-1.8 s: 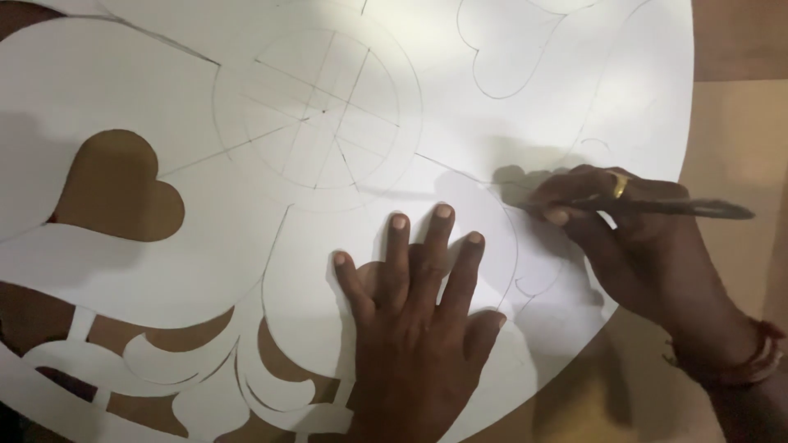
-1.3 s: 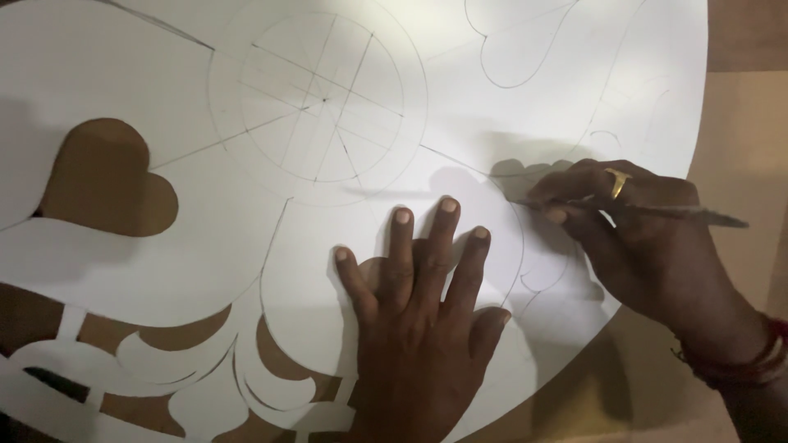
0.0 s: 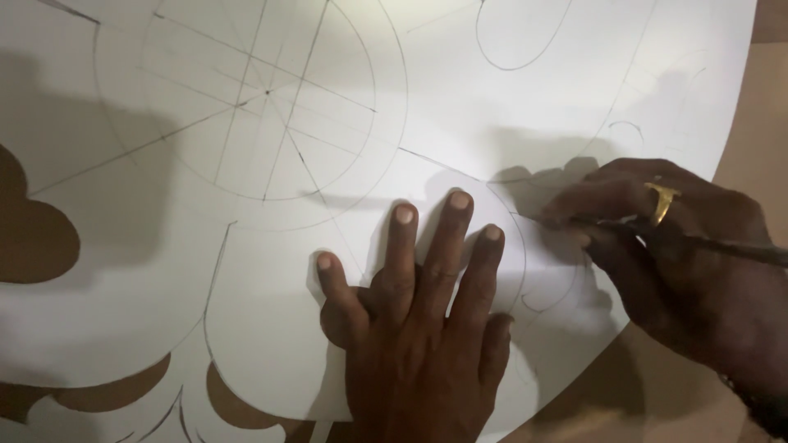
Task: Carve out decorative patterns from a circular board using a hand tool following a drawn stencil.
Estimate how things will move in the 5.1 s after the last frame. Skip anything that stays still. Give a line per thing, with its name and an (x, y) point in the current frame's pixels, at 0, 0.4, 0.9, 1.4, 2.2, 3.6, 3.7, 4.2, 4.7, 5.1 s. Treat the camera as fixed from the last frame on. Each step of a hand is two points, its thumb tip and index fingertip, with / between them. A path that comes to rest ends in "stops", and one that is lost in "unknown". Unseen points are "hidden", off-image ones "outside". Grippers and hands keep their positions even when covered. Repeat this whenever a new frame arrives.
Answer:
flat dark metal carving knife: (671, 239) (688, 241) (710, 247) (728, 266) (722, 288) (689, 286) (683, 287) (675, 293) (699, 307) (758, 398)
left hand: (509, 320)/(488, 239) (510, 322)/(484, 242) (511, 324)/(486, 244) (507, 322)/(484, 242) (502, 311)/(471, 236) (491, 292)/(471, 236) (488, 292)/(469, 234) (496, 285)/(472, 232) (492, 305)/(475, 247) (510, 334)/(503, 267)
right hand: (575, 228)/(574, 169) (582, 239)/(604, 190) (595, 253)/(601, 222) (602, 264)/(601, 248) (602, 278)/(596, 271) (601, 274)/(576, 274) (595, 275)/(570, 276) (590, 281)/(564, 279) (596, 296)/(566, 291) (673, 355)/(632, 325)

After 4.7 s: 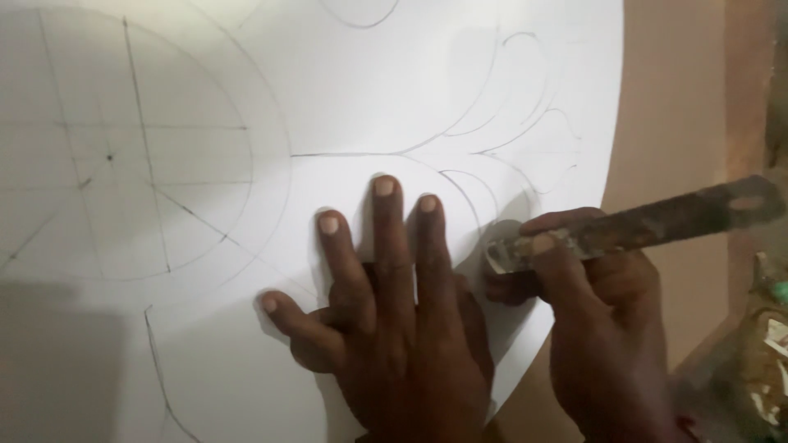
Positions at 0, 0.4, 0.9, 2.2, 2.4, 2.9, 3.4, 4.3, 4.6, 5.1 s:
flat dark metal carving knife: (638, 226) (700, 297) (680, 249) (645, 249) (676, 243) (709, 225) (608, 297) (541, 328) (530, 324) (526, 349)
white circular board with cut-out patterns: (191, 182) (191, 182) (191, 182) (191, 182) (191, 182) (193, 56) outside (62, 343) stops
left hand: (452, 269)/(423, 216) (475, 293)/(455, 230) (490, 311)/(499, 268) (521, 316)/(510, 261) (505, 326)/(489, 288) (473, 353)/(478, 344) outside (330, 386)/(289, 334) (340, 387)/(290, 335) (344, 388)/(293, 339)
right hand: (546, 237)/(519, 239) (624, 276)/(584, 257) (592, 261)/(583, 239) (581, 260)/(567, 242) (608, 248)/(595, 233) (624, 224)/(607, 209) (532, 321)/(508, 302) (439, 340)/(441, 311) (428, 340)/(436, 306) (426, 348)/(424, 329)

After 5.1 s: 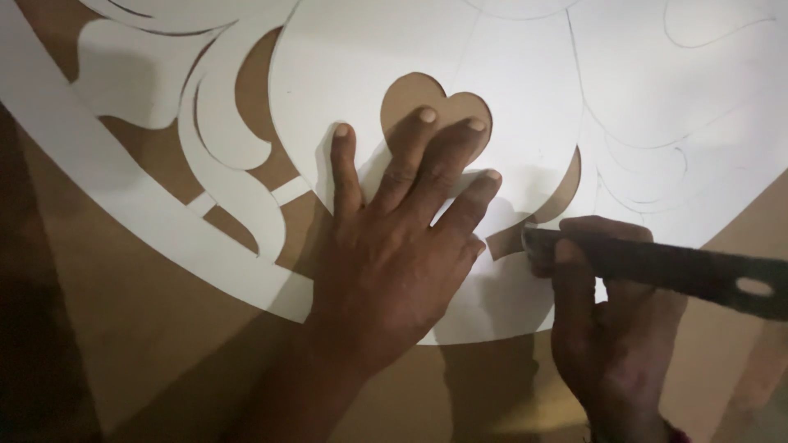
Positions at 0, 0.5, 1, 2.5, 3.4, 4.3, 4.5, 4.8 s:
flat dark metal carving knife: (659, 265) (656, 260) (646, 267) (717, 311) (696, 396) outside (710, 281) (666, 272)
white circular board with cut-out patterns: (474, 62) (474, 62) (474, 62) (474, 62) outside outside (300, 33) (343, 74)
left hand: (480, 252)/(488, 183) (480, 254)/(487, 188) (483, 249)/(490, 186) (485, 262)/(493, 195) (482, 274)/(489, 207) (477, 281)/(477, 226) (489, 284)/(484, 219) (490, 282)/(482, 201)
right hand: (565, 246)/(568, 234) (563, 249)/(563, 241) (568, 260)/(572, 239) (625, 289)/(617, 270) (719, 381)/(683, 357) (757, 213)/(703, 186) (665, 265)/(648, 246) (589, 256)/(587, 251)

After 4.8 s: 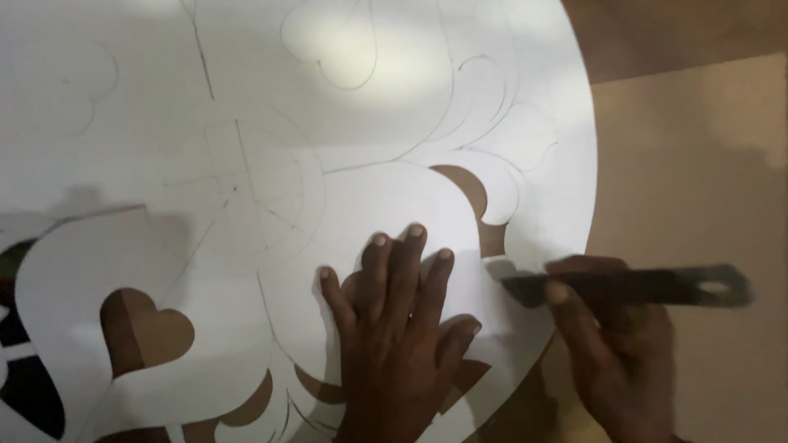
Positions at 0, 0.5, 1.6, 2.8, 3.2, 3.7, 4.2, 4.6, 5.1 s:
flat dark metal carving knife: (628, 287) (624, 269) (601, 250) (600, 297) (602, 313) (608, 336) (655, 296) (670, 239) (662, 234)
left hand: (474, 328)/(445, 259) (482, 346)/(444, 270) (485, 336)/(453, 252) (476, 339)/(454, 250) (480, 342)/(455, 247) (489, 339)/(459, 241) (485, 337)/(459, 251) (483, 343)/(463, 256) (486, 337)/(465, 252)
right hand: (555, 286)/(555, 278) (558, 270)/(559, 261) (533, 251)/(534, 239) (528, 301)/(530, 283) (535, 319)/(536, 292) (547, 328)/(542, 308) (592, 320)/(571, 293) (584, 247)/(582, 233) (580, 242)/(578, 229)

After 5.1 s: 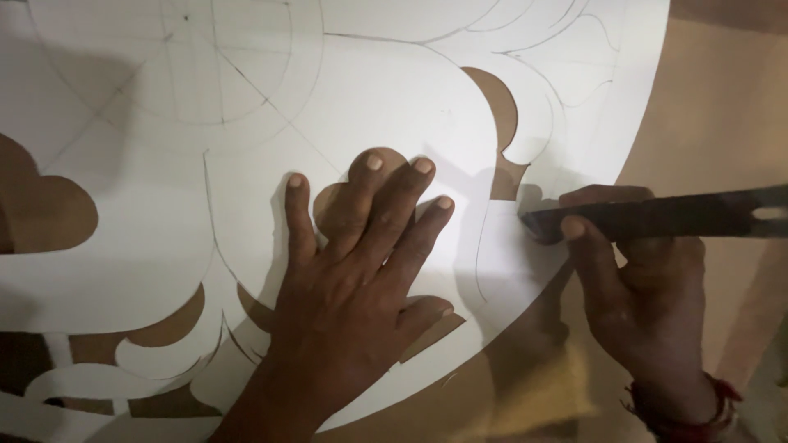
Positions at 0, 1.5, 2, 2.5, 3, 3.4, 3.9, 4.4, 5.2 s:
flat dark metal carving knife: (659, 218) (660, 288) (638, 207) (623, 222) (574, 224) (611, 236) (634, 248) outside (735, 190)
white circular board with cut-out patterns: (252, 111) (252, 111) (252, 111) (252, 111) (252, 111) (252, 111) (252, 111) (181, 83) (208, 93)
left hand: (447, 312)/(440, 213) (442, 317)/(438, 205) (445, 321)/(442, 210) (446, 323)/(444, 209) (446, 325)/(450, 211) (447, 326)/(448, 213) (454, 344)/(449, 216) (475, 302)/(454, 195) (492, 288)/(484, 189)
right hand: (567, 218)/(567, 204) (581, 254)/(569, 231) (571, 214)/(558, 198) (528, 225)/(521, 208) (515, 217)/(502, 200) (543, 229)/(514, 199) (574, 240)/(541, 210) (730, 207)/(718, 189) (632, 178)/(624, 171)

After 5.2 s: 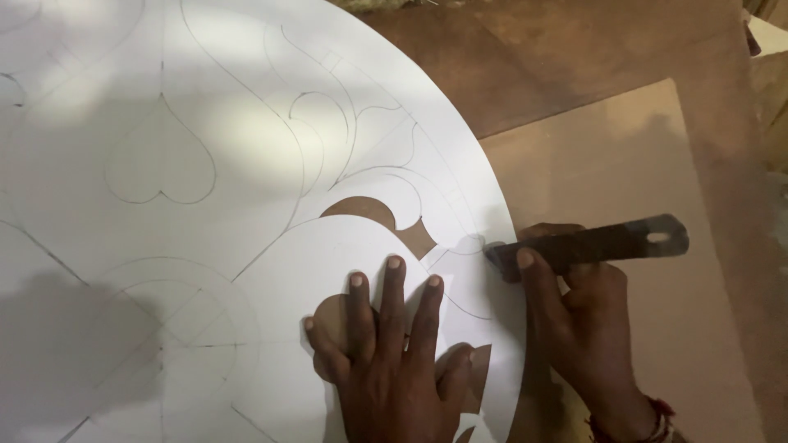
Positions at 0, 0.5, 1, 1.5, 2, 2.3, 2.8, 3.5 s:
flat dark metal carving knife: (589, 246) (576, 233) (594, 238) (590, 242) (578, 247) (577, 248) (579, 259) (582, 278)
left hand: (467, 355)/(432, 287) (465, 349)/(434, 284) (463, 335)/(434, 285) (462, 338)/(434, 287) (464, 335)/(431, 290) (466, 335)/(432, 291) (464, 338)/(429, 292) (454, 342)/(425, 288)
right hand: (523, 255)/(519, 248) (521, 252)/(522, 234) (524, 249)/(521, 244) (523, 254)/(520, 245) (514, 260)/(512, 252) (513, 262)/(512, 253) (514, 274)/(513, 264) (515, 291)/(513, 282)

